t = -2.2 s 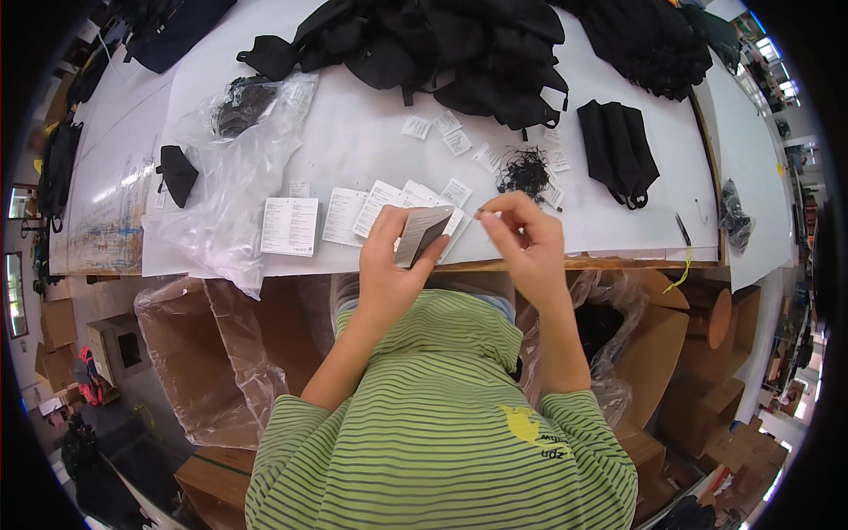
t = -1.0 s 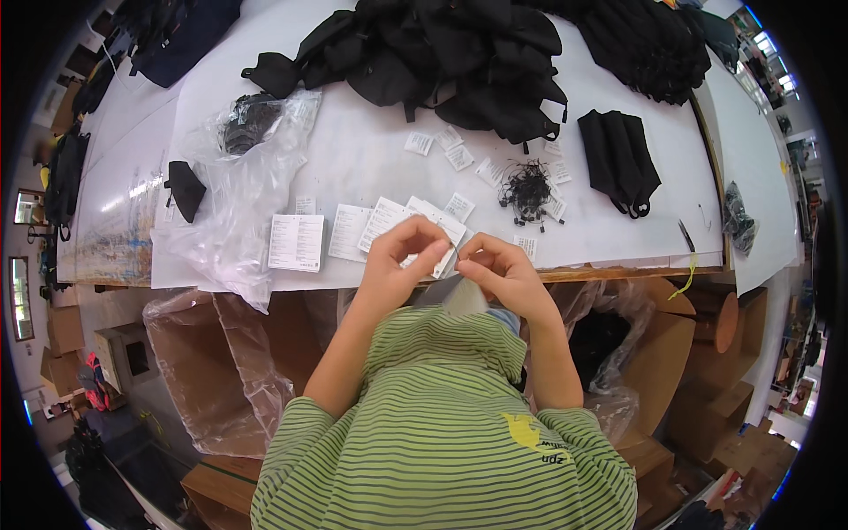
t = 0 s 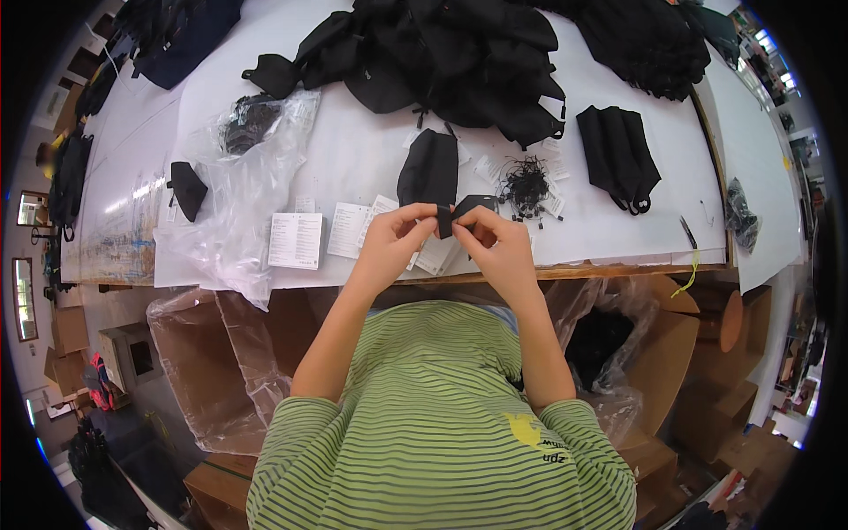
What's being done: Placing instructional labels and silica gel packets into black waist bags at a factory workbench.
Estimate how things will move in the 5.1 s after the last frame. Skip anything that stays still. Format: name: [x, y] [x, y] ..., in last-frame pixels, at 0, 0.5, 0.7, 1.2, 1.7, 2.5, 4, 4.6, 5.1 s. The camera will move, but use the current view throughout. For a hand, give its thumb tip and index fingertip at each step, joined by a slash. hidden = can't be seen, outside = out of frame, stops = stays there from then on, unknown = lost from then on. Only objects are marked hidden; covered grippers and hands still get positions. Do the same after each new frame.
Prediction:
black zippered fabric pouch: [429, 170] [420, 174] [418, 178] [415, 189] [414, 191] [414, 192] [450, 185] [467, 172] [444, 332]
black and white hang tag cards: [474, 204] [453, 224] [451, 245] [455, 237] [455, 232] [456, 234] [520, 221] [516, 229] [570, 262]
black tag string fastener: [449, 220] [446, 226] [444, 229] [447, 242] [458, 249] [451, 252] [550, 228] [538, 215] [546, 238]
left hand: [435, 221]/[444, 207] [427, 231]/[427, 224] [410, 220]/[409, 215] [436, 246]/[435, 245] [447, 258]/[443, 256] [445, 262]/[442, 257] [430, 187]/[432, 176] [449, 187]/[449, 170] [440, 349]/[436, 332]
right hand: [458, 231]/[464, 228] [446, 246]/[449, 236] [473, 232]/[476, 223] [484, 231]/[484, 235] [465, 239]/[465, 245] [454, 243]/[459, 247] [571, 220]/[565, 229] [514, 235]/[522, 213] [555, 265]/[556, 256]

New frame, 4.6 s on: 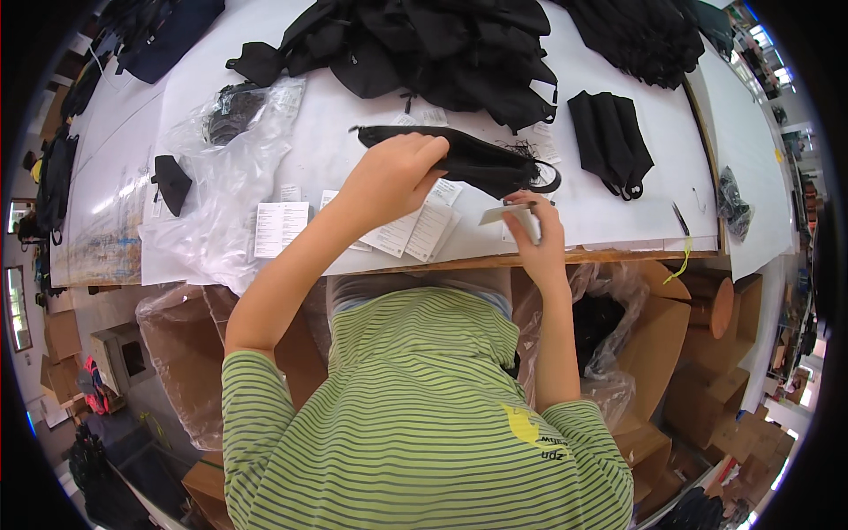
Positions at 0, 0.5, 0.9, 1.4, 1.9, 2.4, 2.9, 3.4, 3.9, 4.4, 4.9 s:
black zippered fabric pouch: [457, 156] [451, 318] [441, 338] [456, 315] [465, 301] [451, 316] [466, 289] [467, 259] [412, 213] [447, 239] [454, 242]
black and white hang tag cards: [507, 215] [564, 247] [580, 253] [571, 202] [522, 229] hidden hidden hidden hidden hidden hidden
black tag string fastener: [530, 200] [538, 223] [544, 242] [551, 267] hidden hidden hidden hidden hidden hidden hidden
white silica gel packet: [447, 192] [447, 192] [447, 192] [447, 192] [447, 192] [447, 192] [448, 183] [486, 250] hidden hidden hidden
left hand: [438, 173]/[438, 155] [433, 340]/[429, 322] [415, 370]/[417, 350] [435, 343]/[425, 328] [442, 322]/[442, 300] [435, 323]/[435, 306] [449, 194]/[438, 179] [426, 221]/[396, 170] [414, 224]/[423, 206] [441, 238]/[450, 214] [459, 245]/[459, 220]
right hand: [506, 220]/[514, 198] [549, 251]/[549, 241] [566, 258]/[566, 249] [582, 194]/[565, 211] [527, 225]/[537, 255] [469, 328]/[477, 313] [490, 316]/[501, 303] [500, 295]/[509, 276] [471, 277]/[472, 246] [500, 232]/[487, 213] [502, 213]/[508, 203]

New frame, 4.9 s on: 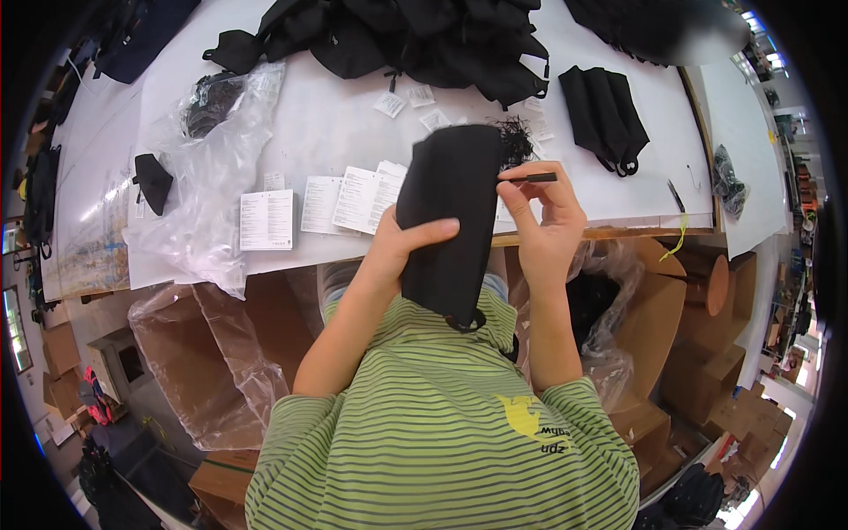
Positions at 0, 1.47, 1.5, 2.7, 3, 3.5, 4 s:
black zippered fabric pouch: [448, 220] [442, 238] [444, 240] [443, 263] stops
left hand: [454, 223]/[453, 197] [447, 258]/[442, 230] [449, 263]/[445, 234] [444, 239]/[438, 207] unknown
right hand: [499, 187]/[505, 178] [460, 201]/[473, 158] [457, 202]/[467, 168] [483, 190]/[479, 190] [509, 173]/[510, 175] [484, 196]/[488, 196] [502, 214]/[510, 207]

